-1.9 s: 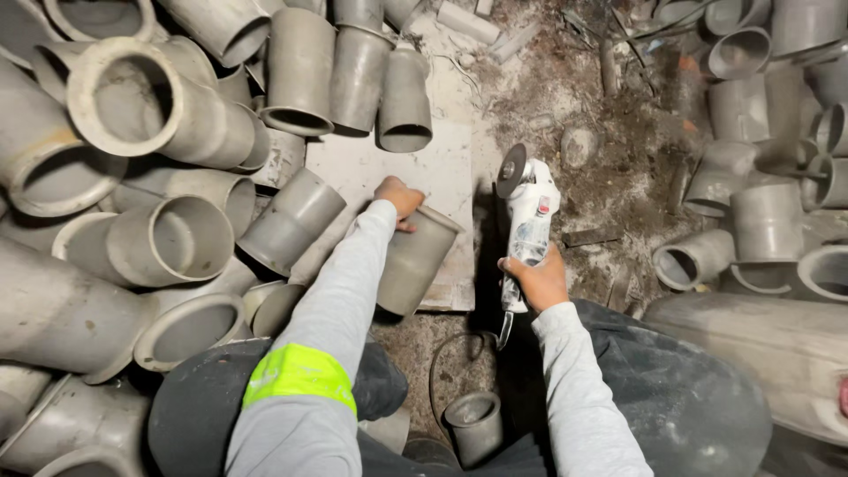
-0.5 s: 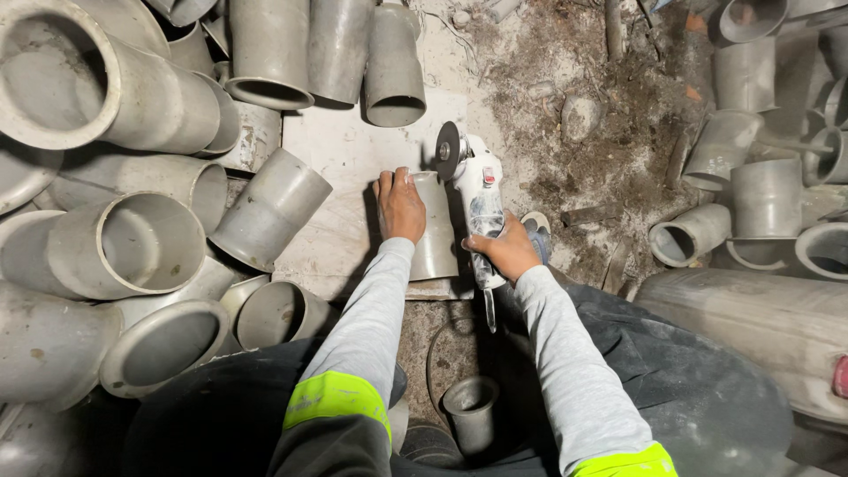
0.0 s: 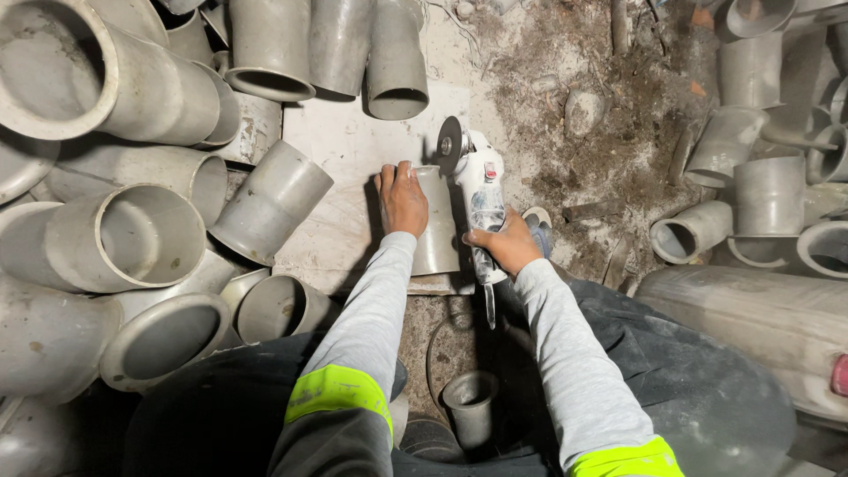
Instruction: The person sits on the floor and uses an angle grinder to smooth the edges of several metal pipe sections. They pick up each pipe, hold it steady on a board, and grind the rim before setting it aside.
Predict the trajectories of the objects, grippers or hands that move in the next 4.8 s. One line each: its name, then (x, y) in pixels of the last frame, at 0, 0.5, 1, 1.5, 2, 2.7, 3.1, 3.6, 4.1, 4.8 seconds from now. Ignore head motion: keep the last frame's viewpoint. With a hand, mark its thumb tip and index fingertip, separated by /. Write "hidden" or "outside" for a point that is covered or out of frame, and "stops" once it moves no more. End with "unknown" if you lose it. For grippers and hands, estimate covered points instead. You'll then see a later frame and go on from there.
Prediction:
white angle grinder: (480, 196) (480, 200) (490, 189) (482, 194) (479, 200) (471, 212) (472, 221) (474, 234) (474, 237) (475, 254)
grey flanged pipe section: (428, 223) (424, 224) (432, 218) (427, 217) (424, 219) (415, 224) (415, 230) stops
right hand: (470, 238)/(484, 216) (472, 241)/(482, 220) (481, 233)/(491, 214) (474, 238)/(491, 217) (471, 245)/(483, 225) (462, 256)/(476, 234) (465, 267)/(478, 243) (468, 280)/(483, 252) (469, 286)/(481, 257) (470, 304)/(479, 275)

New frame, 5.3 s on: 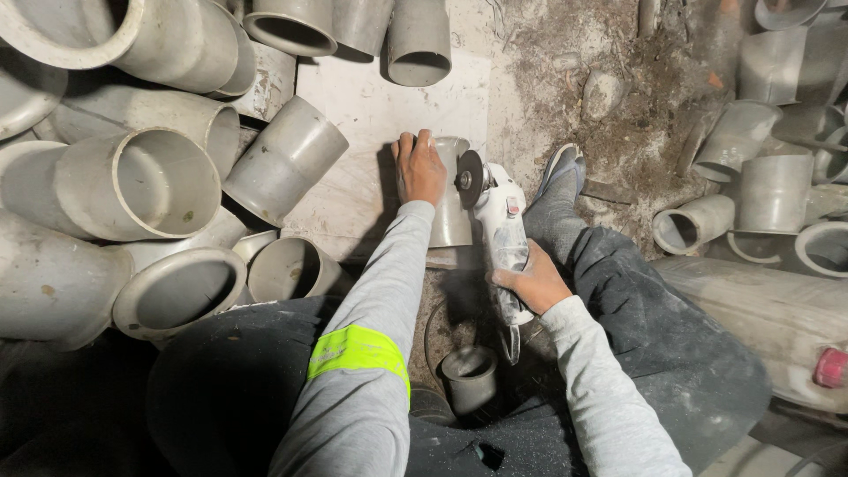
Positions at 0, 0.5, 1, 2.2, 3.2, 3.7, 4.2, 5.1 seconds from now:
white angle grinder: (502, 229) (503, 243) (505, 257) (636, 259) (592, 273) (573, 279) (590, 265) (576, 201)
grey flanged pipe section: (441, 195) (441, 194) (438, 195) (425, 210) hidden hidden hidden hidden
grey flanged pipe section: (286, 160) (286, 160) (286, 160) (286, 160) (286, 160) (286, 160) (302, 177) (467, 216)
left hand: (433, 144)/(431, 132) (432, 145)/(431, 132) (431, 145)/(430, 135) (404, 157)/(382, 150) outside (351, 128)/(350, 122) (369, 120)/(370, 106) (491, 131)/(485, 142)
right hand: (494, 278)/(507, 248) (499, 292)/(506, 253) (500, 308)/(507, 270) (614, 308)/(616, 283) (584, 335)/(581, 295) (571, 326)/(570, 303) (585, 316)/(582, 292) (568, 249)/(577, 220)

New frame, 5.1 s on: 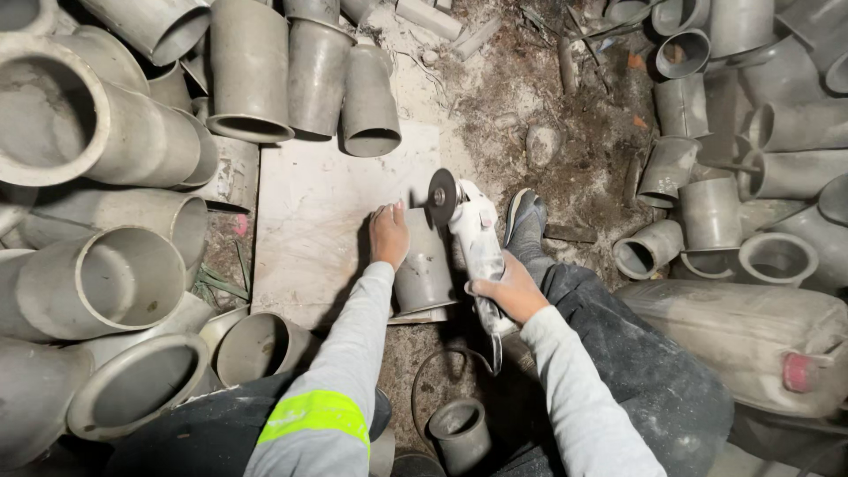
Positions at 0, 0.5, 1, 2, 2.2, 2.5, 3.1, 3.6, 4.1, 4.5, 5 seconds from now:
white angle grinder: (477, 245) (463, 214) (456, 214) (454, 222) (454, 226) (456, 232) (456, 244) (459, 257) (459, 267) (463, 277) (464, 287)
grey flanged pipe section: (419, 262) (407, 242) (408, 241) (408, 242) (407, 243) (407, 242) stops
left hand: (401, 195)/(400, 203) (396, 176)/(395, 188) (396, 180)/(395, 190) (395, 182)/(395, 193) stops
right hand: (474, 287)/(483, 260) (461, 248)/(466, 228) (453, 248)/(455, 227) (453, 258)/(458, 237) (453, 261)/(459, 240) (455, 266)/(462, 245) (455, 281)/(463, 258) (459, 294)/(465, 269) (460, 306)/(469, 280) (465, 315)/(472, 287) (465, 326)/(471, 298)

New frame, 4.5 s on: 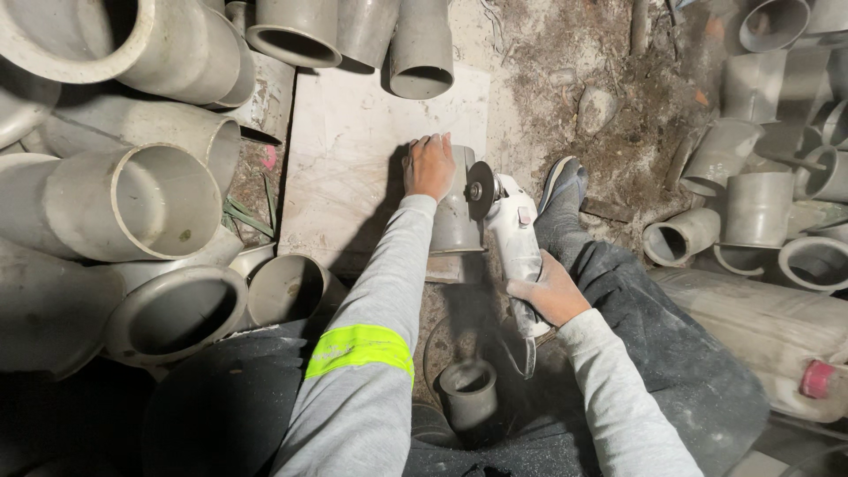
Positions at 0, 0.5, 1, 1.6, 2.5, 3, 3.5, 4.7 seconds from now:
white angle grinder: (513, 246) (514, 257) (515, 272) (521, 294) (553, 297) (557, 285) (566, 285) (535, 216)
grey flanged pipe section: (449, 201) (448, 200) (447, 201) (446, 201) (404, 91) hidden hidden hidden
grey flanged pipe section: (294, 293) (294, 293) (294, 293) (294, 293) (294, 293) (334, 296) (373, 299) (467, 221)
left hand: (448, 135)/(443, 148) (448, 134)/(443, 148) (448, 133)/(443, 148) (447, 131)/(442, 144) (534, 81)/(513, 63) (494, 236)/(497, 210) (376, 305)/(359, 292) (459, 151)/(453, 152)
right hand: (512, 286)/(520, 258) (511, 297)/(517, 269) (512, 316)/(518, 285) (518, 337)/(524, 304) (546, 337)/(545, 320) (553, 325)/(552, 303) (558, 326)/(555, 302) (528, 259)/(531, 231)

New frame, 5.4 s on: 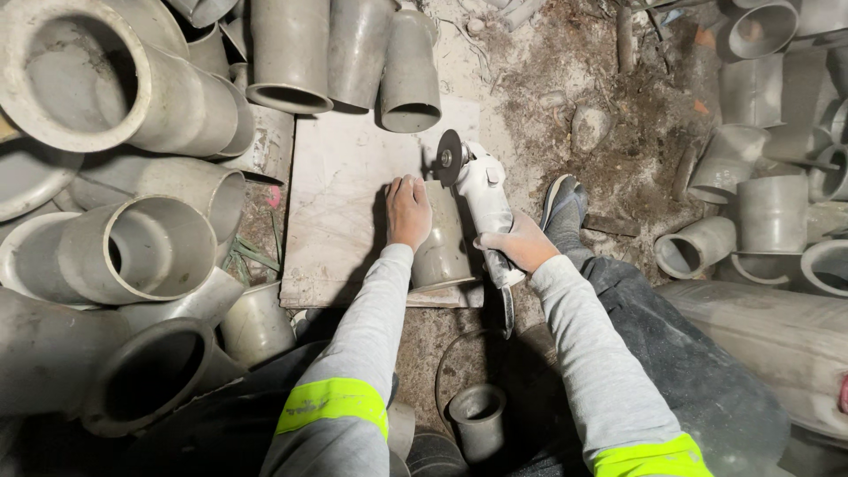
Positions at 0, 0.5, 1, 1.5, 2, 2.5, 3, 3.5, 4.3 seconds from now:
white angle grinder: (486, 205) (483, 209) (482, 216) (482, 219) (484, 229) (491, 246) (494, 258) (496, 272) (501, 291)
right hand: (483, 241)/(483, 228) (478, 248)/(485, 227) (479, 256)/(485, 226) (482, 260)/(486, 233) (483, 271)/(491, 244) (492, 287)/(498, 256) (499, 300)/(504, 272) (500, 313)/(505, 284) (502, 336)/(508, 303)

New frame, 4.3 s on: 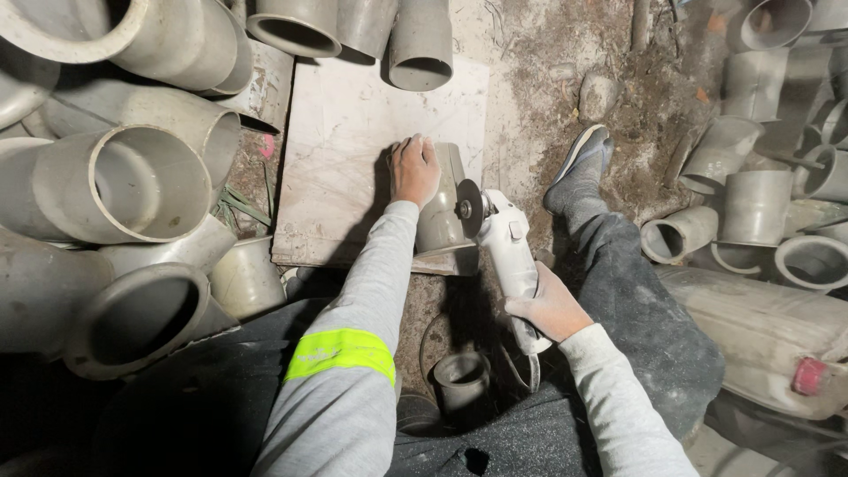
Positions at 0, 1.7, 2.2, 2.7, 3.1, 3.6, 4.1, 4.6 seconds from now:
white angle grinder: (509, 261) (552, 235) (543, 253) (544, 252) (545, 242) (512, 172) (507, 150) (505, 153)
grey flanged pipe section: (106, 186) (106, 186) (127, 188) (395, 152) (433, 194) (441, 179) stops
right hand: (508, 305)/(513, 273) (542, 297)/(540, 281) (535, 290)/(532, 276) (534, 289)/(532, 272) (531, 283)/(534, 259) (502, 212)/(506, 192) (497, 188)/(502, 173) (497, 191)/(501, 174)

